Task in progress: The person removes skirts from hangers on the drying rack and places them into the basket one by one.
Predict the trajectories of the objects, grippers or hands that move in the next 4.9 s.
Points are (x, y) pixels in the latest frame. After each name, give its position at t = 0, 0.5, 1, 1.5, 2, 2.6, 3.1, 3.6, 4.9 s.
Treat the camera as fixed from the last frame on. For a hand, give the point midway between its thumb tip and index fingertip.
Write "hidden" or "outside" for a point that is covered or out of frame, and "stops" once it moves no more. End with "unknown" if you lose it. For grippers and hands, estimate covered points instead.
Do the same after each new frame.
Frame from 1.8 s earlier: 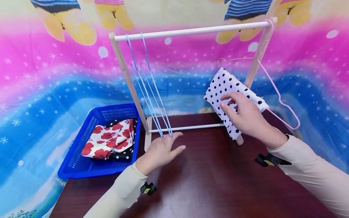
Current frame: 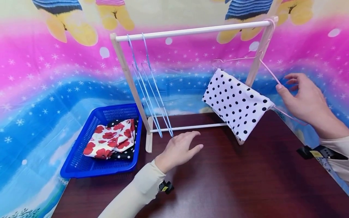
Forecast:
white skirt with black polka dots: (236, 104) (236, 102) (235, 102) (233, 101) (227, 100) (223, 101) (216, 101) (213, 102) (200, 104)
pink wire hanger: (259, 81) (258, 81) (257, 81) (256, 80) (251, 80) (247, 80) (241, 80) (235, 80) (224, 81)
left hand: (204, 140) (209, 142) (208, 143) (209, 144) (210, 144) (207, 139) (202, 138) (200, 137) (196, 135)
right hand: (285, 80) (278, 86) (279, 87) (277, 88) (275, 93) (270, 92) (264, 93) (258, 94) (246, 95)

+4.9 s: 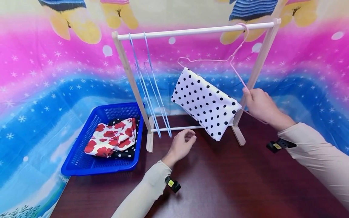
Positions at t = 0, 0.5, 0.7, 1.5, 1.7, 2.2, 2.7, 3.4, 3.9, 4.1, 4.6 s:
white skirt with black polka dots: (206, 104) (203, 104) (202, 104) (196, 105) (194, 105) (192, 106) (189, 106) (188, 107) (187, 108) stops
pink wire hanger: (227, 81) (224, 82) (222, 82) (215, 82) (214, 82) (211, 83) (208, 83) stops
left hand: (198, 136) (197, 134) (197, 134) (193, 133) (192, 132) (188, 127) (186, 124) (184, 122) (181, 120) stops
right hand: (248, 96) (246, 96) (244, 96) (237, 97) (236, 97) (234, 98) (230, 98) stops

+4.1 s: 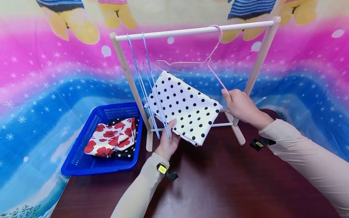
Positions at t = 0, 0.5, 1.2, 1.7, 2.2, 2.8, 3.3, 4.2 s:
white skirt with black polka dots: (185, 107) (185, 110) (185, 112) (184, 113) (184, 114) (185, 116) (184, 118) (184, 119)
left hand: (179, 119) (180, 118) (180, 121) (178, 122) (178, 124) (178, 127) (177, 129) (177, 130)
right hand: (228, 97) (228, 97) (231, 97) (231, 95) (233, 94) (235, 93) (236, 93) (238, 91)

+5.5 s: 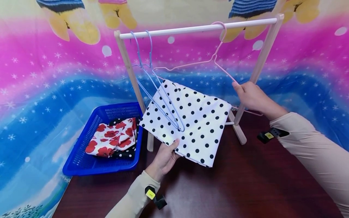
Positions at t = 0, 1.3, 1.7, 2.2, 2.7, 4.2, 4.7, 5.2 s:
left hand: (181, 137) (180, 141) (178, 142) (177, 142) (178, 144) (175, 145) (175, 146) (177, 148)

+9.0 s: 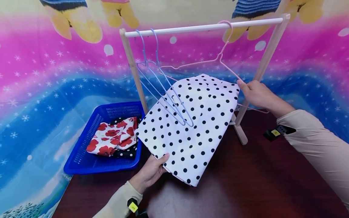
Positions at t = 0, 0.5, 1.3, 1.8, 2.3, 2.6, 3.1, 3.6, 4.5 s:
white skirt with black polka dots: (189, 128) (189, 128) (189, 125) (188, 125) (186, 139) (181, 152) (181, 152) (179, 151) (174, 147)
left hand: (172, 150) (171, 151) (169, 150) (168, 151) (164, 151) (165, 153) (164, 151) (162, 149) (155, 138)
right hand: (246, 89) (245, 89) (242, 90) (242, 91) (244, 89) (243, 89) (241, 91) (238, 92) (235, 93)

